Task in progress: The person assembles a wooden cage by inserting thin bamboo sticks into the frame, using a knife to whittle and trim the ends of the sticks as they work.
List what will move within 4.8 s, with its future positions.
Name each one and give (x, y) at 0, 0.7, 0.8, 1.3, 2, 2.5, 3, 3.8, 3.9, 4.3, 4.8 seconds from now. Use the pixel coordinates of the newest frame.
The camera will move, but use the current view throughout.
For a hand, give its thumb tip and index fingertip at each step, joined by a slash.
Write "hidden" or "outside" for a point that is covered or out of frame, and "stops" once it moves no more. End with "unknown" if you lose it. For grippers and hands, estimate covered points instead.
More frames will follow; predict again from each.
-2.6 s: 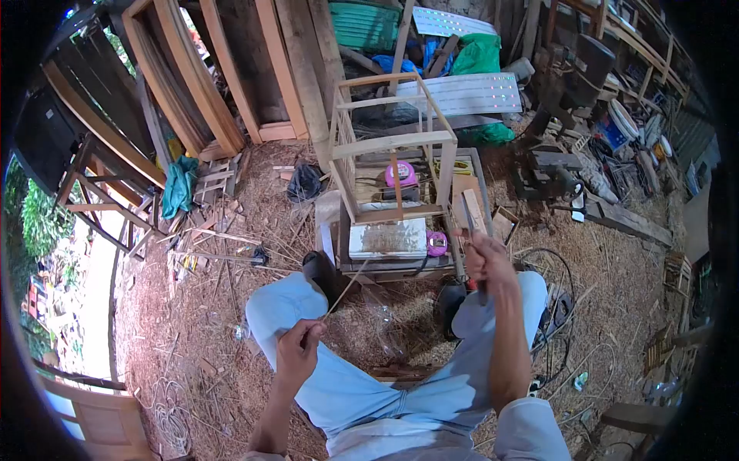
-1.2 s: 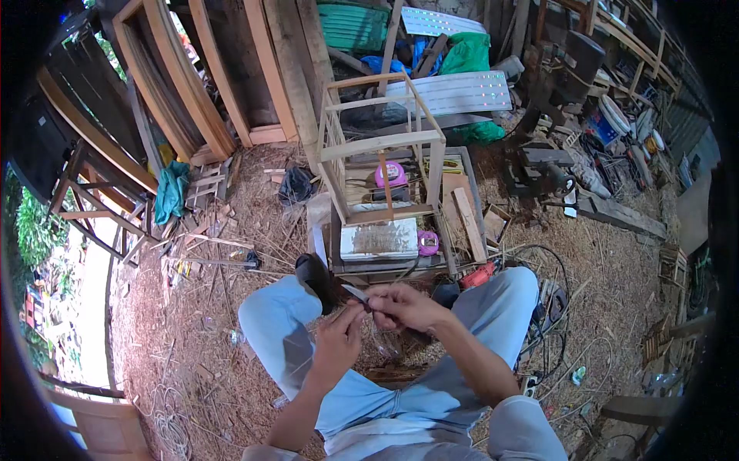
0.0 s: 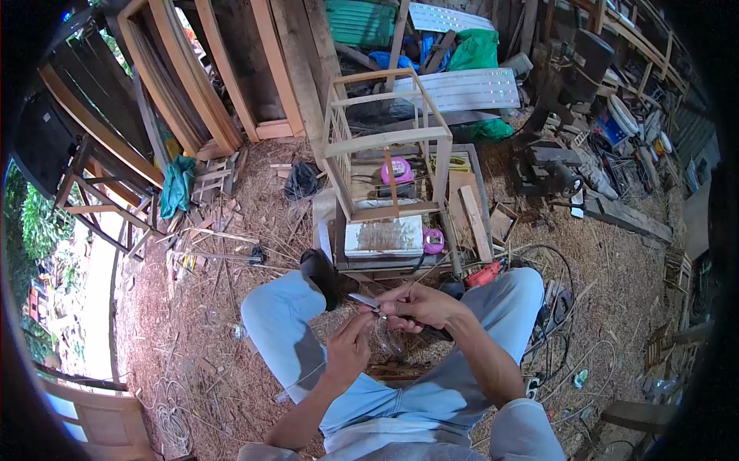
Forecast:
knife with dark handle: (390, 312) (388, 313) (389, 312) (387, 311) (388, 312) (425, 289) (389, 313) (396, 302) (387, 313) (418, 292) (433, 292)
left hand: (367, 321)/(371, 315) (368, 311)/(368, 305) (369, 311)/(369, 307) (369, 316)/(369, 309) (368, 320)/(368, 316) (352, 323)/(353, 318) (365, 325)/(367, 316) (364, 318)/(364, 314) (367, 316)/(367, 311) (361, 317)/(363, 315) (360, 318)/(362, 315)
right hand: (382, 307)/(366, 307) (376, 300)/(362, 302) (378, 300)/(366, 303) (376, 297)/(362, 302) (375, 303)/(363, 309) (402, 273)/(392, 282) (376, 309)/(369, 315) (380, 286)/(377, 297) (375, 293)/(371, 302) (403, 272)/(397, 282) (411, 266)/(404, 274)

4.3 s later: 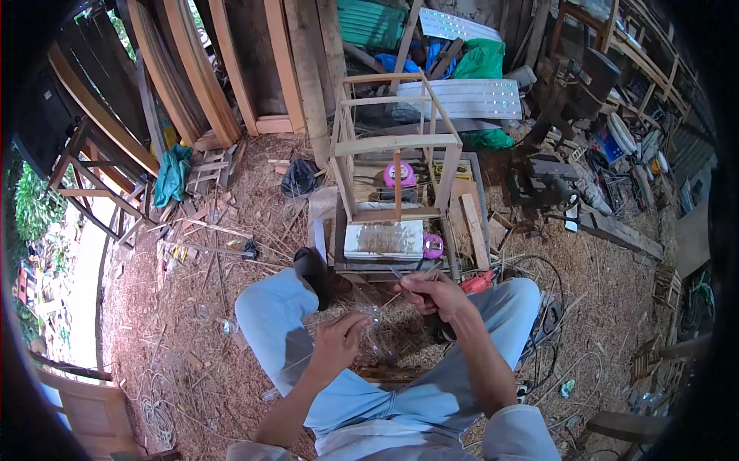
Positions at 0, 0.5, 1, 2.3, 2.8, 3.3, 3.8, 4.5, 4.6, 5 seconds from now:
knife with dark handle: (420, 296) (434, 296) (413, 298) (436, 282) (395, 301) (403, 301) (395, 305) (412, 287) (419, 284) (420, 286)
thin bamboo stick: (374, 313) (373, 311) (362, 304) (367, 308) (375, 308) (369, 311) (371, 312) (373, 301) (373, 304) (373, 308)
left hand: (363, 319)/(364, 317) (360, 320)/(363, 317) (354, 305)/(354, 301) (355, 317)/(357, 312) (372, 311)/(371, 305) (359, 315)/(361, 309) (361, 326)/(367, 315) (368, 312)/(371, 302) (366, 313)/(369, 304) (359, 322)/(366, 310)
right hand: (407, 276)/(399, 285) (414, 270)/(406, 278) (393, 286)/(376, 279) (416, 262)/(408, 267) (382, 292)/(373, 298) (387, 296)/(373, 287) (385, 296)/(379, 303) (395, 274)/(391, 283) (408, 266)/(402, 275) (414, 266)/(407, 273)

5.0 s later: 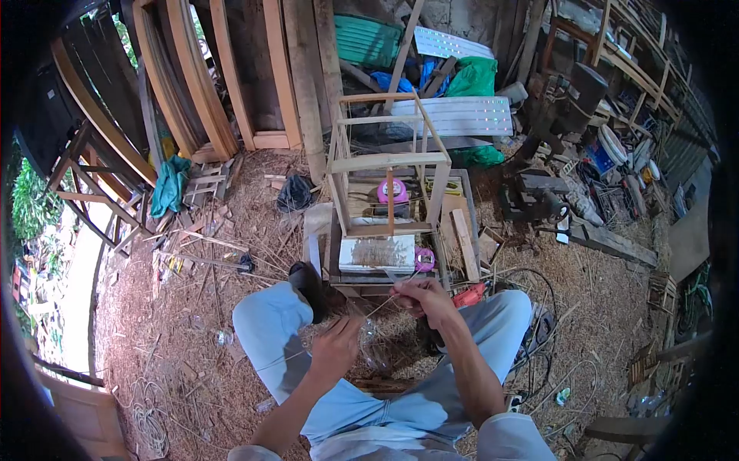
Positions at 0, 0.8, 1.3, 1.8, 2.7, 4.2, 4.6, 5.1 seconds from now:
knife with dark handle: (412, 296) (396, 316) (410, 300) (434, 289) (394, 313) (435, 291) (401, 308) (386, 328)
thin bamboo stick: (367, 317) (377, 325) (378, 321) (344, 310) (373, 324) (359, 316) (378, 312) (383, 320)
left hand: (354, 331)/(360, 319) (357, 333)/(361, 338) (350, 341)/(357, 347) (336, 321)/(342, 327) (358, 334)/(360, 329) (343, 336)/(342, 330) (361, 328)/(364, 327) (366, 335)/(369, 337)
right hand: (406, 278)/(399, 284) (384, 308)/(379, 317) (398, 291)/(396, 298) (424, 271)/(416, 266) (382, 307)/(375, 317) (425, 269)/(409, 269) (393, 294)/(380, 298) (378, 326)/(372, 330)

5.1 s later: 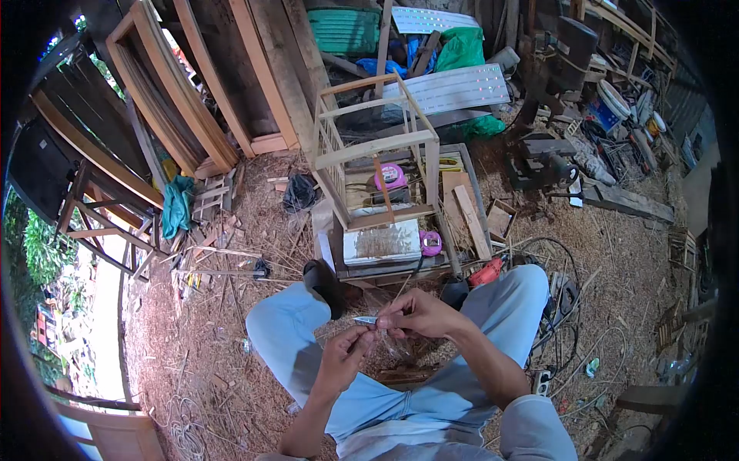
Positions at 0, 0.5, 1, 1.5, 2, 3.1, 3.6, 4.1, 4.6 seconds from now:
knife with dark handle: (390, 322) (456, 279) (390, 314) (391, 316) (394, 311) (396, 303) (386, 308) (405, 296) (403, 323)
thin bamboo stick: (387, 313) (380, 317) (384, 314) (379, 326) (381, 323) (377, 311) (371, 307) (383, 306) (355, 303)
left hand: (370, 331)/(374, 332) (360, 346)/(367, 350) (370, 337)/(377, 338) (365, 340)/(374, 344) (370, 336)/(379, 340) (364, 318)/(371, 325) (364, 306)/(370, 309) (374, 305)/(372, 302) (332, 276)/(333, 272)
right hand: (381, 321)/(376, 325) (436, 247)/(431, 256) (382, 307)/(368, 311) (385, 308)/(378, 315) (387, 305)/(382, 316) (384, 292)/(383, 302) (376, 303)/(378, 307) (400, 276)/(395, 290) (385, 319)/(394, 306)

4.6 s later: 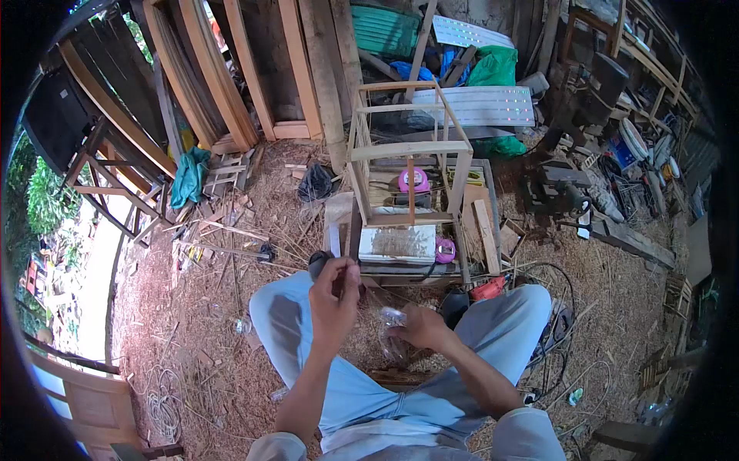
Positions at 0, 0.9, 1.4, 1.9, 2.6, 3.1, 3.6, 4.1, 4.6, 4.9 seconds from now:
knife with dark handle: (410, 324) (477, 277) (412, 314) (405, 314) (393, 313) (399, 309) (453, 292) (395, 310) (416, 297) (419, 297)
thin bamboo stick: (374, 296) (401, 290) (410, 302) (409, 298) (388, 294) (400, 296) (394, 302) (401, 298) (402, 306) (404, 307)
left hand: (356, 267)/(357, 263) (381, 318)/(382, 315) (392, 326)/(393, 324) (380, 328)/(380, 324) (374, 311)/(373, 309) (378, 318)/(377, 316) (365, 329)/(365, 326) (374, 327)/(374, 324) (366, 338)/(367, 335) (367, 341)/(366, 339)
right hand: (393, 317)/(402, 307) (479, 249)/(458, 247) (407, 309)/(403, 319) (397, 310)/(394, 312) (387, 310)/(393, 323) (401, 303)/(408, 316) (440, 274)/(436, 289) (390, 308)/(381, 311) (410, 293)/(405, 305) (412, 288)/(409, 299)

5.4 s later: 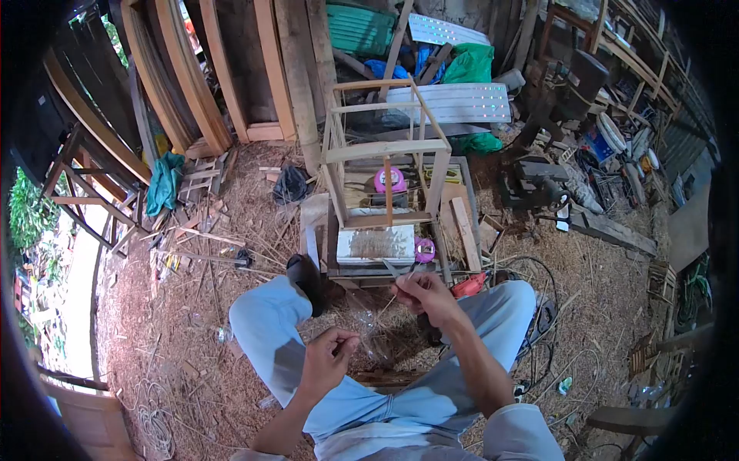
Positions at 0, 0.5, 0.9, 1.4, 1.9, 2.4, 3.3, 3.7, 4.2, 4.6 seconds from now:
knife with dark handle: (412, 292) (442, 297) (385, 314) (412, 307) (470, 271) (417, 290) (429, 297) (431, 292) (430, 290) (391, 318)
thin bamboo stick: (386, 307) (367, 304) (385, 302) (383, 305) (363, 324) (336, 283) (343, 302) (374, 291) (357, 294) (387, 315)
left hand: (354, 337)/(353, 335) (344, 333)/(344, 331) (359, 334)/(362, 335) (356, 334)/(355, 330) (338, 351)/(342, 349) (345, 291)/(346, 292) (288, 309)/(285, 305) (341, 336)/(339, 331) (350, 307)/(357, 298) (371, 327)/(374, 323)
right hand: (401, 276)/(395, 291) (427, 270)/(415, 270) (379, 308)/(372, 320) (393, 301)/(381, 304) (459, 249)/(448, 255) (410, 290)/(408, 252) (413, 286)/(410, 279) (418, 284)/(408, 271) (418, 275)/(410, 253) (394, 315)/(384, 319)

